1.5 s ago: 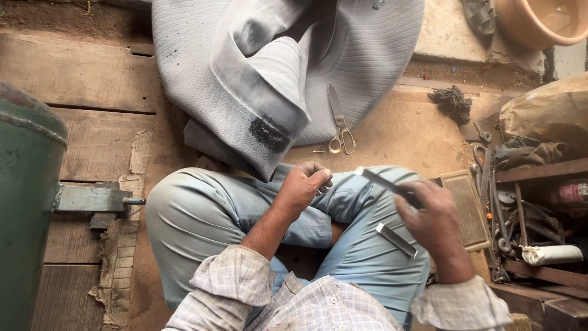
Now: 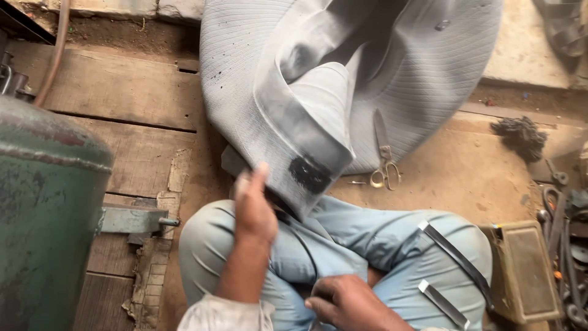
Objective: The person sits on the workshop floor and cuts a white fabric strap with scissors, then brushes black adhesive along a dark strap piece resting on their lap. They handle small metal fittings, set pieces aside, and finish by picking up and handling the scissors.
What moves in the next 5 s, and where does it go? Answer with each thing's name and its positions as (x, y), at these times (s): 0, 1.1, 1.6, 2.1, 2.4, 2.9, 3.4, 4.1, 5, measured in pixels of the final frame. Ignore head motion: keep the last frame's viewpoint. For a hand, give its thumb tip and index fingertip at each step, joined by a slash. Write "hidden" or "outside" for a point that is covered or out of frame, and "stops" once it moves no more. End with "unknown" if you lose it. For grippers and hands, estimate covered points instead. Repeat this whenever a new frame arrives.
large grey rubber inner tube: (326, 92) (307, 92) (305, 91) (320, 80) (315, 69) (334, 66) (326, 61) (304, 65) (304, 59)
dark-handled adhesive brush: hidden hidden hidden hidden hidden outside outside (335, 179) (313, 183)
left hand: (258, 164)/(247, 163) (253, 164)/(267, 159) (237, 155)/(248, 152) (258, 134)/(269, 131) (263, 144)/(271, 136) (282, 146)/(279, 140) (265, 154)/(273, 141) (255, 151)/(272, 144) (254, 150)/(274, 147)
right hand: (311, 300)/(316, 297) (306, 290)/(308, 293) (378, 283)/(372, 269) (587, 272)/outside outside outside outside (335, 188)/(331, 169) (306, 188)/(300, 174)

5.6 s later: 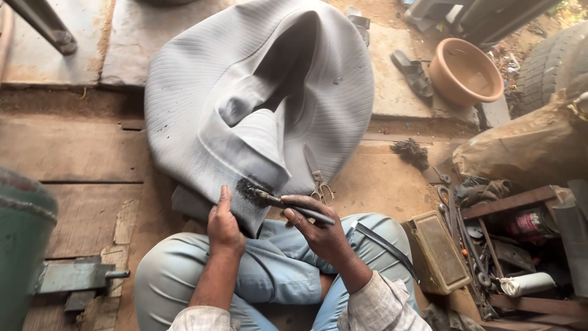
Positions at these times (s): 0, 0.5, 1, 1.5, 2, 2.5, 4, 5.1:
large grey rubber inner tube: (262, 109) (272, 107) (265, 115) (263, 122) (262, 122) (263, 121) (264, 117) (279, 126)
dark-handled adhesive brush: (289, 206) (304, 208) (309, 198) (289, 200) (288, 202) (292, 197) (311, 198) (469, 233)
left hand: (222, 186)/(239, 182) (224, 186)/(233, 184) (226, 187)/(241, 183) (227, 185)/(242, 185) (225, 186)/(240, 186) (226, 185)/(241, 187) (228, 186)/(244, 184) (229, 178)/(236, 167)
right hand: (288, 214)/(284, 201) (299, 212)/(301, 201) (308, 201)/(304, 190) (286, 204)/(283, 193) (286, 205)/(283, 195) (289, 201)/(286, 191) (311, 197)/(305, 192) (461, 232)/(462, 224)

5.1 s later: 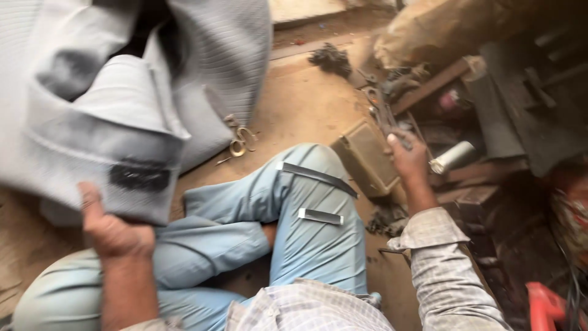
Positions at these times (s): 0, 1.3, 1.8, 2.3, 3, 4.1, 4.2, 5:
large grey rubber inner tube: (129, 87) (140, 57) hidden hidden (116, 91) (128, 75) stops
long black rubber strip with white backing: (319, 177) (319, 177) (319, 177) (319, 177) (314, 190) (300, 198) (294, 194) (318, 197)
short black rubber strip with white ends: (321, 217) (321, 217) (321, 217) (321, 217) (321, 217) hidden hidden (212, 199)
left hand: (82, 183)/(99, 160) (85, 174)/(84, 160) unknown
right hand: (389, 137)/(390, 129) (459, 123)/(459, 122) (424, 117)/(426, 108) (419, 115)/(432, 99) (319, 215)/(321, 199) (229, 217)/(229, 212) (217, 212)/(215, 209) (205, 219)/(198, 211)

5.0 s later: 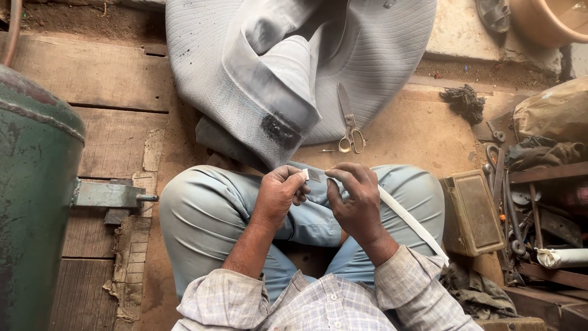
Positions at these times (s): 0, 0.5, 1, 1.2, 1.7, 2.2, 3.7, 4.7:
short black rubber strip with white ends: (314, 175) (319, 180) (323, 185) (332, 186) (324, 196) (322, 196) (334, 194) (323, 202)
rectangular tin box with hinged lid: (471, 212) (471, 212) (471, 212) (471, 212) (461, 201) (488, 204) (478, 207) (478, 207)
green backing film strip: hidden hidden hidden hidden hidden (479, 198) (518, 189) (349, 167)
left hand: (304, 174)/(307, 179) (313, 181)/(315, 182) (322, 185)/(322, 185) (323, 183)/(324, 184) (320, 189)/(313, 188) (312, 184)/(308, 168) (323, 174)/(318, 160) (334, 163)/(338, 166)
right hand: (327, 182)/(328, 173) (319, 181)/(320, 180) (344, 184)/(345, 183) (411, 173)/(408, 174) (476, 208)/(493, 203) (560, 215)/(567, 209) (525, 187)/(529, 186) (354, 161)/(354, 154)

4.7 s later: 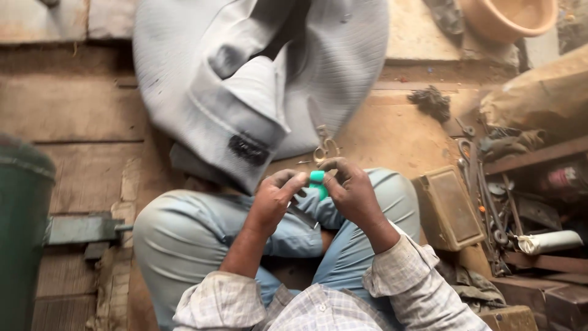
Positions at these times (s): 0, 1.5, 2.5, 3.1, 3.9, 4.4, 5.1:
green backing film strip: (318, 182) (297, 179) (102, 96) stops
small black rubber piece: hidden hidden (303, 181) (271, 155) (240, 141) stops
left hand: (304, 179)/(310, 182) (298, 178)/(302, 192) (192, 146)/(170, 148) (228, 142)/(236, 138) (245, 156)/(253, 154) (255, 154)/(254, 149) (253, 150)/(253, 148)
right hand: (323, 176)/(323, 168) (301, 197)/(300, 190) (307, 182)/(303, 169) (275, 156)/(273, 151) (247, 142)/(233, 126) (245, 142)/(234, 128) (242, 143)/(231, 131)

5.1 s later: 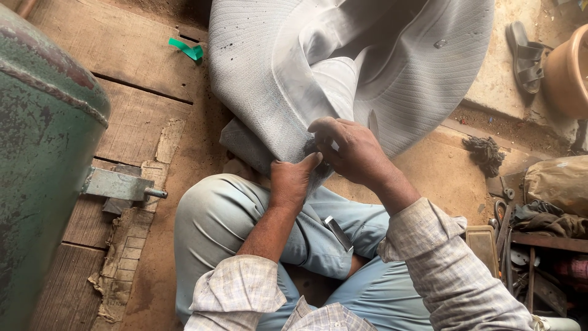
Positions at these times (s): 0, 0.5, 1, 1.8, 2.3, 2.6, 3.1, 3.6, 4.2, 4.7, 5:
brass-handled scissors: (374, 125) (374, 125) (374, 125) (374, 125) (374, 125) (374, 125) (374, 125) (374, 125) (372, 148) (398, 153) (336, 219)
small black rubber piece: (313, 144) (313, 145) (312, 145) (314, 144) (318, 145) (333, 148) (338, 150) (339, 161) (325, 147) (293, 154) (230, 214)
left hand: (321, 154)/(318, 150) (322, 158)/(320, 152) (315, 151)/(317, 153) (315, 157)/(318, 159) (302, 148)/(314, 150) (302, 148)/(313, 149) (286, 139)/(269, 136) (335, 164)/(328, 136) (324, 151)/(312, 127) (288, 158)/(277, 134) (224, 219)/(213, 200)
right hand: (318, 145)/(314, 129) (317, 137)/(318, 126) (316, 138)/(316, 128) (317, 139)/(318, 125) (324, 144)/(324, 127) (334, 148)/(337, 132) (342, 146)/(347, 127) (348, 155)/(349, 135) (367, 170)/(374, 173) (386, 162)/(389, 167) (326, 250)/(333, 247)

